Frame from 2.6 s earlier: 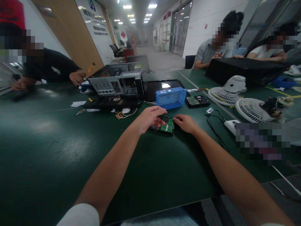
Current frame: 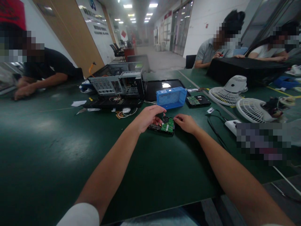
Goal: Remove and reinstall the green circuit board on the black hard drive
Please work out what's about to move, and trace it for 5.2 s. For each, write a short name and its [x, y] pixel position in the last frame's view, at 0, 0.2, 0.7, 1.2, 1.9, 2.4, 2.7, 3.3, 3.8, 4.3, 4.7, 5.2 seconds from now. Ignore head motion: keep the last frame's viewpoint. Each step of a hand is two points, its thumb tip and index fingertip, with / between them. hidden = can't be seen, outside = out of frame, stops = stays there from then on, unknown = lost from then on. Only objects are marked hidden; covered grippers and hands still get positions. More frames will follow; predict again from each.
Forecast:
small green-handled screwdriver: [160, 116] [161, 116] [160, 116] [160, 116] [159, 115] [160, 115] [160, 115] [160, 116] [160, 115] [159, 115] [161, 115] [157, 108]

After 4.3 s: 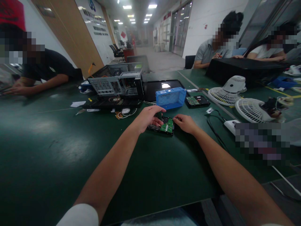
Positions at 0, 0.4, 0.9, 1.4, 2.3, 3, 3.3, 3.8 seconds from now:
small green-handled screwdriver: [159, 116] [160, 116] [156, 109] [120, 115] [121, 124] [119, 124] [128, 119] [151, 127]
left hand: [163, 108]/[166, 111] [164, 106]/[165, 111] [163, 109]/[162, 110] [126, 119]/[123, 121] [122, 130]/[121, 128] [120, 128]/[120, 128] [129, 125]/[128, 125] [153, 130]/[155, 129]
right hand: [174, 119]/[174, 120] [174, 119]/[174, 120] [174, 118]/[174, 121] [174, 118]/[174, 120] [167, 126]/[166, 117] [165, 126]/[168, 117] [164, 126]/[168, 117] [165, 131]/[166, 118]

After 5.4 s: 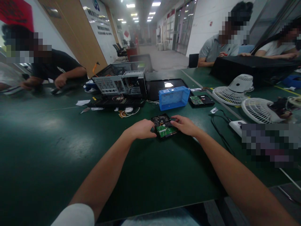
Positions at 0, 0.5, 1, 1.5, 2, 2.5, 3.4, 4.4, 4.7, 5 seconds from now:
small green-handled screwdriver: [153, 129] [154, 125] [150, 108] [152, 111] [153, 111] [154, 112] [153, 112] [154, 116] stops
left hand: [156, 136]/[153, 133] [156, 133]/[158, 119] [155, 113]/[154, 104] [157, 115]/[155, 107] [157, 115]/[156, 108] [159, 117]/[157, 109] [158, 116]/[157, 108] [160, 112]/[163, 110] [159, 111]/[160, 111] [158, 111]/[161, 113]

